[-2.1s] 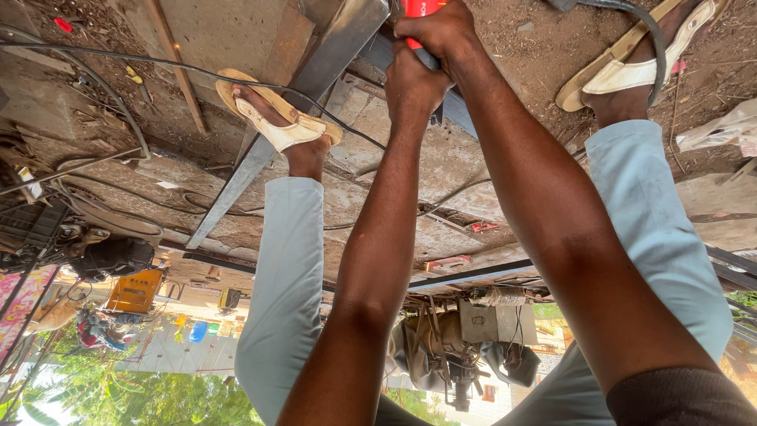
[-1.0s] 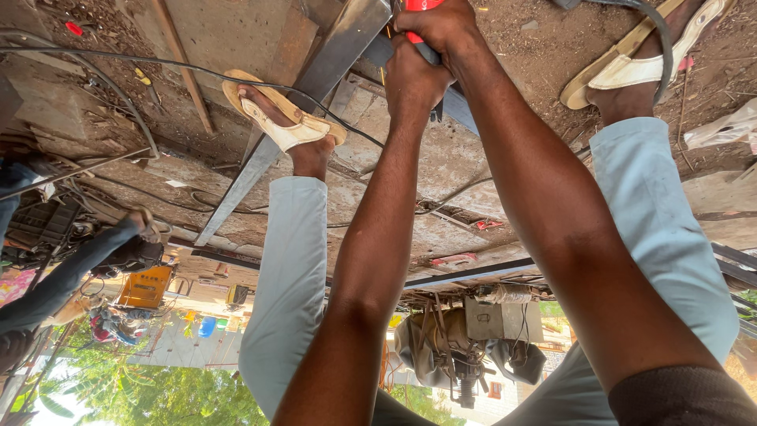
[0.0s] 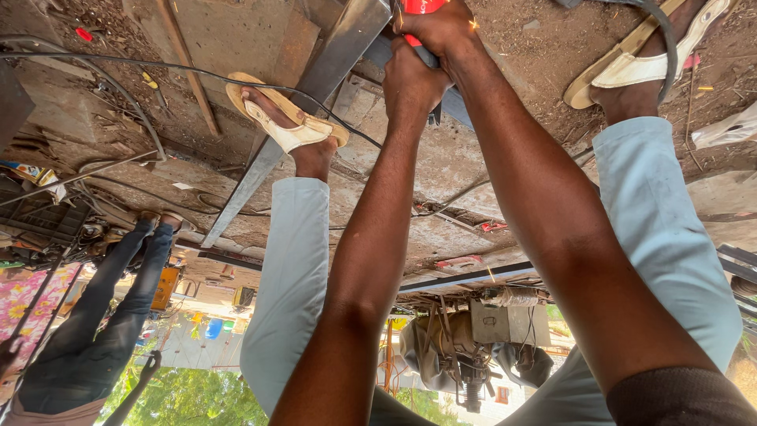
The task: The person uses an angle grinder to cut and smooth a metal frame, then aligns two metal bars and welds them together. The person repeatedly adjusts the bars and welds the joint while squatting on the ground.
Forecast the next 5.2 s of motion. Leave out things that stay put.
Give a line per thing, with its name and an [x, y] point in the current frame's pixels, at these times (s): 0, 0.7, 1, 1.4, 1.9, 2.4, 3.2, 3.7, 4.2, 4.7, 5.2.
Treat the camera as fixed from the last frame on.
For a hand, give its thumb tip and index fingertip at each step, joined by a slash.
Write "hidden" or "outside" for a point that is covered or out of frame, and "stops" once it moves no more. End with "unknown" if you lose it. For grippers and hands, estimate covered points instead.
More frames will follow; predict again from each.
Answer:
red angle grinder: [420, 7] [418, 7] [417, 5] [417, 5] [417, 6] [415, 8] [419, 3] [414, 5] [408, 38] [436, 13] [446, 69]
left hand: [454, 75]/[404, 50] [456, 71]/[405, 46] [454, 71]/[407, 46] [456, 71]/[408, 48] [453, 72]/[412, 49] [456, 69]/[408, 42] [456, 69]/[411, 48] [456, 67]/[410, 39] [453, 63]/[405, 44] [464, 72]/[418, 60] [469, 136]/[428, 113]
right hand: [398, 33]/[416, 21] [396, 28]/[415, 27] [395, 28]/[416, 26] [395, 26]/[416, 24] [397, 28]/[416, 25] [396, 28]/[415, 26] [398, 28]/[415, 21] [397, 29]/[412, 24] [397, 30]/[410, 26] [414, 27]/[425, 21] [423, 94]/[434, 85]

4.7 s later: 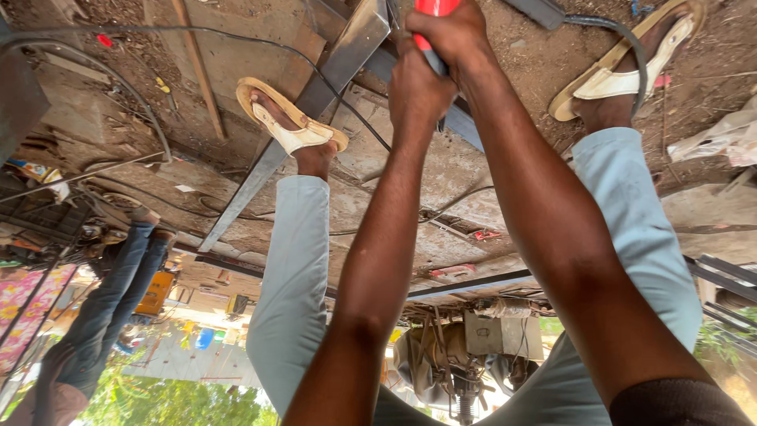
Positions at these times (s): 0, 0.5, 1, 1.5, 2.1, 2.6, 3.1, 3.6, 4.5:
red angle grinder: [434, 8] [443, 62] [444, 59] [442, 55] [445, 64] [446, 59] stops
left hand: [460, 66]/[417, 53] [464, 128]/[425, 105] [461, 124]/[423, 94] [462, 118]/[423, 91] [461, 131]/[424, 95] [460, 125]/[427, 95] [462, 123]/[428, 95] stops
right hand: [414, 21]/[423, 16] [420, 87]/[431, 78] [422, 84]/[440, 71] [420, 79]/[439, 61] [421, 84]/[452, 62] [422, 80]/[454, 57] [423, 80]/[456, 53] stops

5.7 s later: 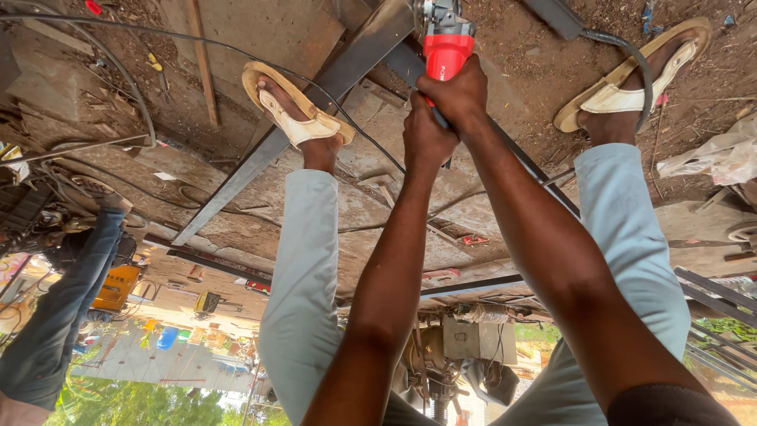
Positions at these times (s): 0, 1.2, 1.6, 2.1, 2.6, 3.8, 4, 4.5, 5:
red angle grinder: [447, 59] [449, 41] [451, 45] [455, 35] [455, 64] [464, 21] [462, 19] [451, 11] [443, 8]
left hand: [463, 120]/[428, 92] [465, 112]/[430, 83] [466, 112]/[430, 86] [470, 103]/[437, 79] [472, 134]/[435, 108] [488, 87]/[447, 50] [494, 96]/[449, 52] [471, 82]/[440, 42] [455, 93]/[432, 84]
right hand: [422, 79]/[456, 62] [427, 65]/[457, 46] [426, 68]/[457, 51] [430, 59]/[450, 44] [430, 89]/[456, 78] [436, 44]/[452, 33] [436, 41]/[453, 34] [433, 15]/[432, 23] [427, 6]/[432, 19]

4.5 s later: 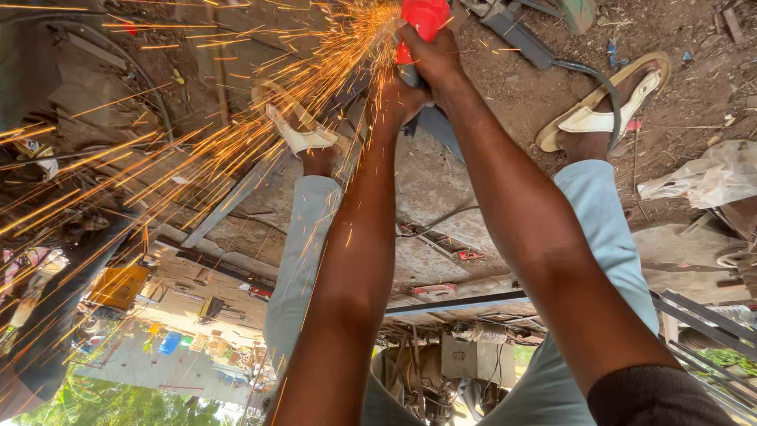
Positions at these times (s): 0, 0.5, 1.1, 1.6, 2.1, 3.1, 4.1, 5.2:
red angle grinder: [420, 24] [417, 19] [419, 16] [419, 32] [455, 126] [468, 251] [199, 252] [68, 66]
left hand: [438, 89]/[411, 51] [423, 97]/[404, 89] [420, 94]/[391, 79] [420, 107]/[390, 80] [463, 183]/[430, 157] [503, 274]/[474, 228] [301, 252]/[289, 239] [187, 36]/[156, 18]
right hand: [401, 25]/[404, 34] [398, 18]/[406, 31] [399, 15]/[404, 30] [394, 29]/[400, 48] [438, 118]/[439, 128] [474, 229]/[476, 211] [258, 224]/[262, 210] [259, 59]/[263, 29]

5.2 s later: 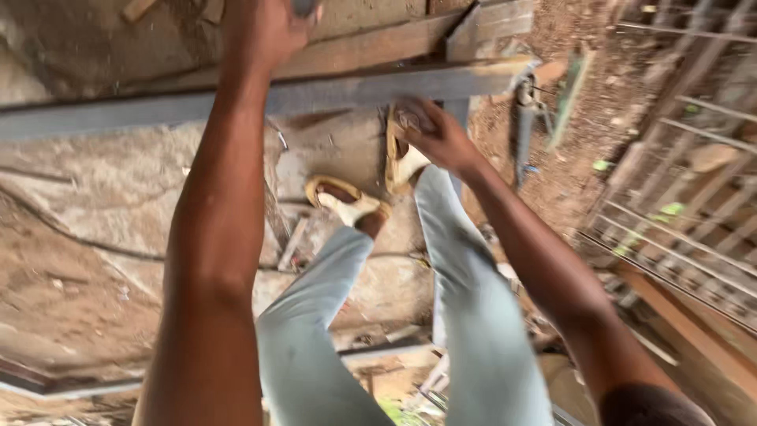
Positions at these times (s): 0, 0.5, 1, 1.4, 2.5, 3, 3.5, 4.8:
red angle grinder: [304, 6] hidden hidden hidden [287, 177] [287, 177] [287, 177] hidden
long grey steel bar with mitred end: [195, 108] [195, 108] [221, 120] [221, 105] [208, 45] [195, 61] [216, 63] [146, 85]
right hand: [398, 133]/[402, 102] [426, 167]/[434, 150] [394, 130]/[399, 83] [403, 117]/[399, 86] [366, 89]/[383, 58] [393, 117]/[402, 74] [421, 114]/[427, 66] [302, 111]/[291, 65]

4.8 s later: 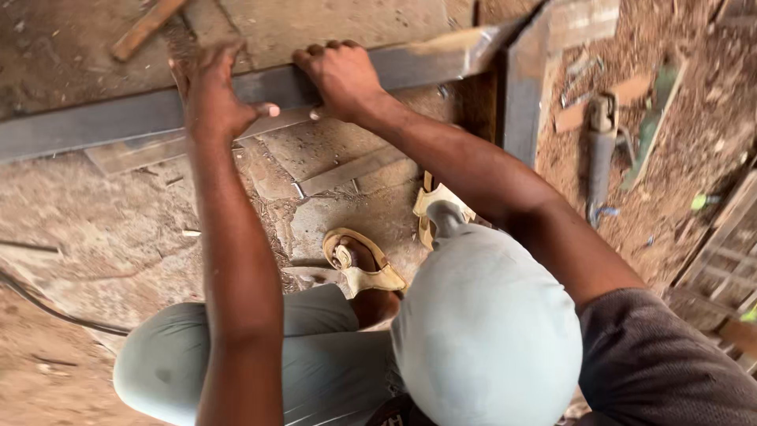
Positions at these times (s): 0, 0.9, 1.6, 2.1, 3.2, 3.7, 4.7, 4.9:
long grey steel bar with mitred end: [172, 110] [170, 85] [171, 78] [171, 69] [199, 64] [195, 61] [185, 65] hidden
left hand: [283, 116]/[241, 36] [288, 93]/[268, 39] [283, 90]/[267, 32] [285, 80]/[271, 22] [317, 75]/[296, 13] [317, 79]/[295, 16] [329, 74]/[283, 15] [366, 128]/[322, 133]
right hand: [319, 110]/[303, 57] [333, 76]/[316, 33] [327, 51]/[317, 28] [326, 34]/[318, 18] [325, 44]/[323, 15] [325, 43]/[318, 13] [333, 59]/outside unknown

